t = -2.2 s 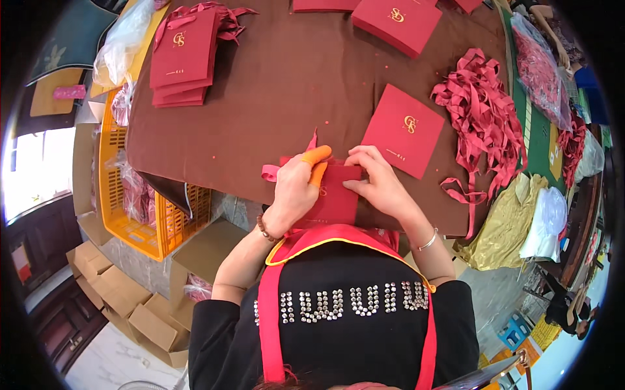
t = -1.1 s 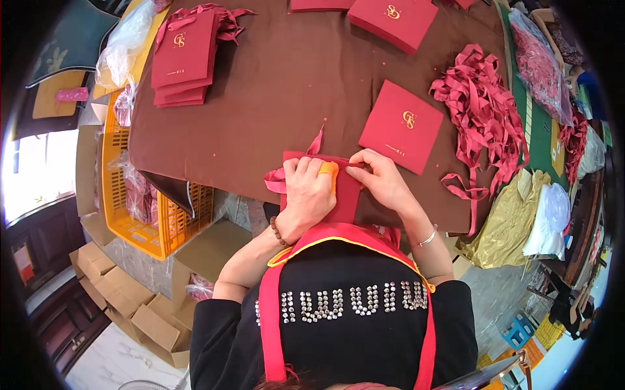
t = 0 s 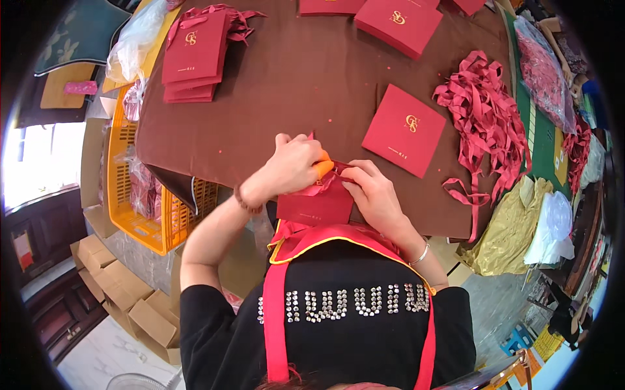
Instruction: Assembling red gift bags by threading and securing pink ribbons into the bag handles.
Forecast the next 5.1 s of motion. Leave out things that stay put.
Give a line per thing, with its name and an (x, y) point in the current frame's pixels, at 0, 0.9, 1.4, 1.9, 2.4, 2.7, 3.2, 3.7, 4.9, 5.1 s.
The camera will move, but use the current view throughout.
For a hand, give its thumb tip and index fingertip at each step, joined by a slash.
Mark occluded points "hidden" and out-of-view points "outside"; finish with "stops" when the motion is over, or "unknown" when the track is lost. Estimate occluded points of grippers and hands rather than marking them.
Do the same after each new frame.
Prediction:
red paper gift bag: (316, 198) (312, 198) (303, 196) (308, 161) (321, 155) (325, 163) (331, 140) (318, 166) (329, 189) (329, 189)
pink ribbon: (317, 187) (311, 182) (306, 187) (332, 131) (300, 102) (315, 98) (321, 94) (314, 95) (313, 128) (313, 128)
pink ribbon: hidden hidden hidden hidden hidden hidden (401, 163) (278, 184) (295, 223) (296, 222)
left hand: (324, 168)/(323, 164) (333, 156)/(331, 155) (327, 112)/(322, 111) (257, 92)/(253, 73) (287, 140)/(281, 115) (287, 147)/(280, 120) (326, 168)/(331, 152) (234, 157)/(240, 148) (309, 168)/(308, 161) (311, 168)/(308, 163)
right hand: (346, 185)/(345, 176) (346, 181)/(343, 171) (327, 197)/(328, 161) (336, 178)/(355, 133) (389, 139)/(393, 126) (451, 114)/(456, 105) (328, 176)/(331, 167) (307, 157)/(303, 145) (327, 156)/(329, 155) (328, 159)/(328, 158)

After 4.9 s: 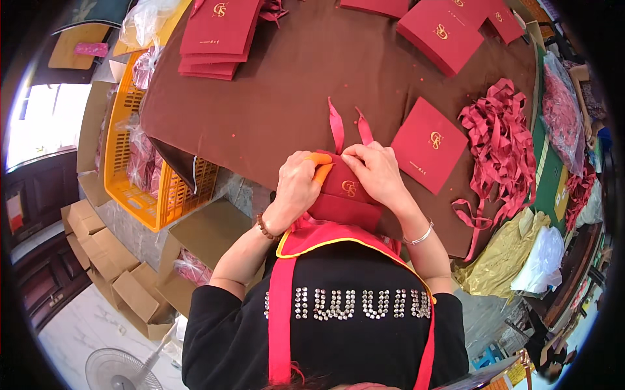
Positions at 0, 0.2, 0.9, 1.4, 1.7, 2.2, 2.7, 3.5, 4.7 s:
pink ribbon: (337, 127) (337, 126) (341, 130) (339, 140) (366, 145) (357, 140) (365, 133) (360, 136) (362, 136)
pink ribbon: (303, 220) (303, 220) (301, 226) (309, 204) (312, 203) (333, 186) (318, 184) (290, 137) (314, 141)
left hand: (325, 166)/(324, 159) (326, 167)/(325, 161) (330, 176)/(330, 166) (328, 165)/(329, 162) (328, 170)/(322, 167) (321, 115)/(322, 113) (315, 199)/(310, 187) (258, 106)/(240, 113) (351, 158)/(355, 148)
right hand: (345, 157)/(347, 156) (345, 160)/(345, 159) (349, 164)/(347, 159) (337, 182)/(339, 175) (339, 183)/(342, 176) (347, 171)/(348, 160) (348, 157)/(352, 147) (367, 179)/(376, 157) (378, 177)/(376, 176)

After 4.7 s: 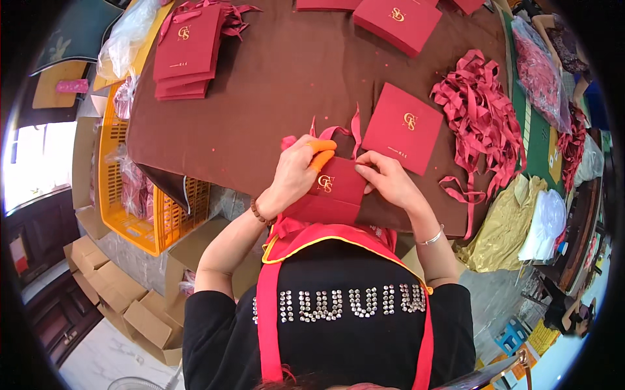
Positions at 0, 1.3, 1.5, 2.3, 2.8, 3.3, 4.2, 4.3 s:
red paper gift bag: (327, 189) (337, 192) (336, 193) (336, 199) (319, 203) (315, 200) stops
pink ribbon: (335, 131) (336, 131) (335, 131) (332, 133) (324, 133) (331, 140) (336, 148) (336, 147)
pink ribbon: (289, 143) (282, 177) (282, 180) (307, 191) (324, 197) (312, 199) (307, 205) (307, 203)
left hand: (328, 154)/(330, 143) (335, 172)/(336, 162) (334, 173)/(335, 165) (335, 178)/(337, 169) (325, 171)/(322, 171) (318, 168)/(317, 171) (322, 136)/(321, 138) (321, 135)/(319, 136)
right hand: (358, 168)/(357, 168) (356, 169)/(353, 168) (355, 170)/(353, 169) (350, 180)/(349, 172) (343, 189)/(346, 178) (327, 183)/(331, 178) (336, 185)/(334, 174) (335, 185)/(334, 171)

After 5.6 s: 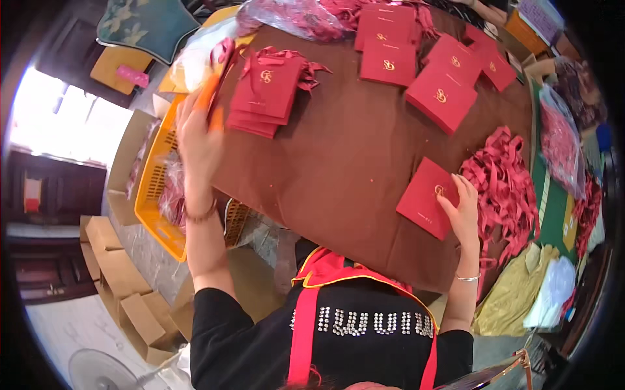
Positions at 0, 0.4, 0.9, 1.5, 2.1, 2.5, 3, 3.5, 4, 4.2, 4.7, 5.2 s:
red paper gift bag: (221, 86) (267, 93) (285, 134) stops
red paper gift bag: (432, 197) (421, 201) (391, 223) (389, 225) (379, 229) (373, 237) (375, 240) stops
pink ribbon: hidden hidden hidden (458, 190) (335, 166) (325, 177) stops
left hand: (219, 116)/(219, 87) (291, 90)/(278, 79) (457, 200)/(469, 195) (440, 174)/(442, 164) (348, 190)/(355, 177) (360, 210)/(361, 200) (361, 217)/(359, 213) (369, 218)/(365, 215) (372, 217)/(369, 213) (369, 213)/(368, 210) stops
right hand: (444, 197)/(455, 177) (423, 207)/(445, 178) (394, 221)/(417, 199) (400, 219)/(412, 206) (399, 215)/(401, 207) (391, 218)/(396, 216) (390, 216)/(389, 217) (387, 221)/(379, 214) stops

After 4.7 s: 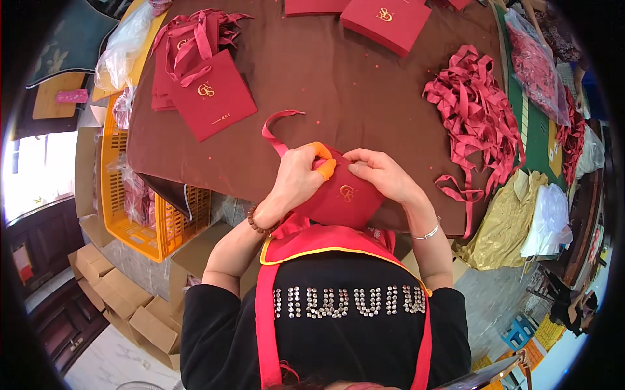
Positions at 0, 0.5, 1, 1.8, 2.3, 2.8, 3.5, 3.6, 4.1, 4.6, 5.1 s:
red paper gift bag: (342, 192) (342, 192) (342, 193) (342, 194) (348, 198) (335, 197) (333, 203) (333, 201) (331, 205) (345, 188) (336, 190)
pink ribbon: (270, 136) (268, 135) (272, 138) (273, 139) (274, 142) (267, 130) (296, 175) (296, 175) (309, 189) (315, 182) (268, 159)
left hand: (328, 162)/(324, 159) (325, 157)/(322, 154) (331, 164)/(328, 160) (333, 165)/(328, 160) (337, 174)/(335, 168) (330, 157)/(330, 150) (327, 172)/(334, 174) (330, 168)/(337, 168) (339, 152)/(337, 154) (303, 202)/(305, 150) (218, 180)/(219, 149)
right hand: (352, 166)/(342, 161) (352, 166)/(339, 158) (353, 168)/(339, 157) (352, 168)/(340, 161) (351, 168)/(343, 158) (347, 172)/(351, 164) (345, 184)/(345, 178) (345, 181)/(345, 176) (345, 192)/(338, 182) (360, 168)/(358, 157) (345, 164)/(346, 151)

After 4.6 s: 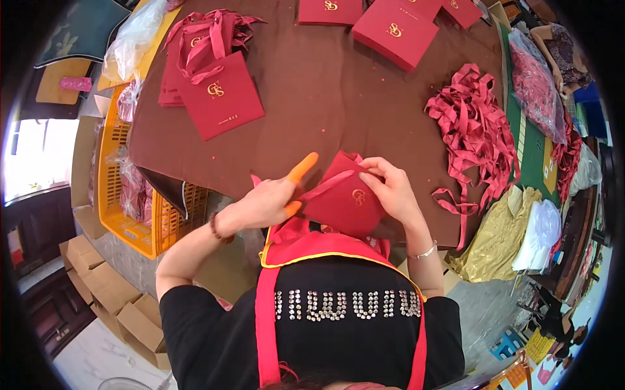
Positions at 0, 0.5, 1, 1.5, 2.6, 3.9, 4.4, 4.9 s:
red paper gift bag: (346, 196) (336, 198) (332, 205) (334, 202) (347, 208) (342, 213) (326, 211) (323, 212)
pink ribbon: (317, 188) (275, 163) (335, 161) hidden (291, 194) (349, 197) (320, 220) (315, 220)
left hand: (304, 207)/(309, 156) (224, 179)/(227, 149) (327, 173)/(328, 164) (335, 173)/(338, 165) (338, 198)/(341, 193) (349, 185)/(348, 176) (344, 184)/(343, 183) (344, 187)/(344, 187)
right hand: (361, 177)/(360, 167) (347, 173)/(348, 161) (350, 196)/(353, 175) (367, 192)/(367, 186) (366, 191)/(365, 189) (360, 198)/(361, 190) (350, 203)/(361, 194) (346, 203)/(355, 197)

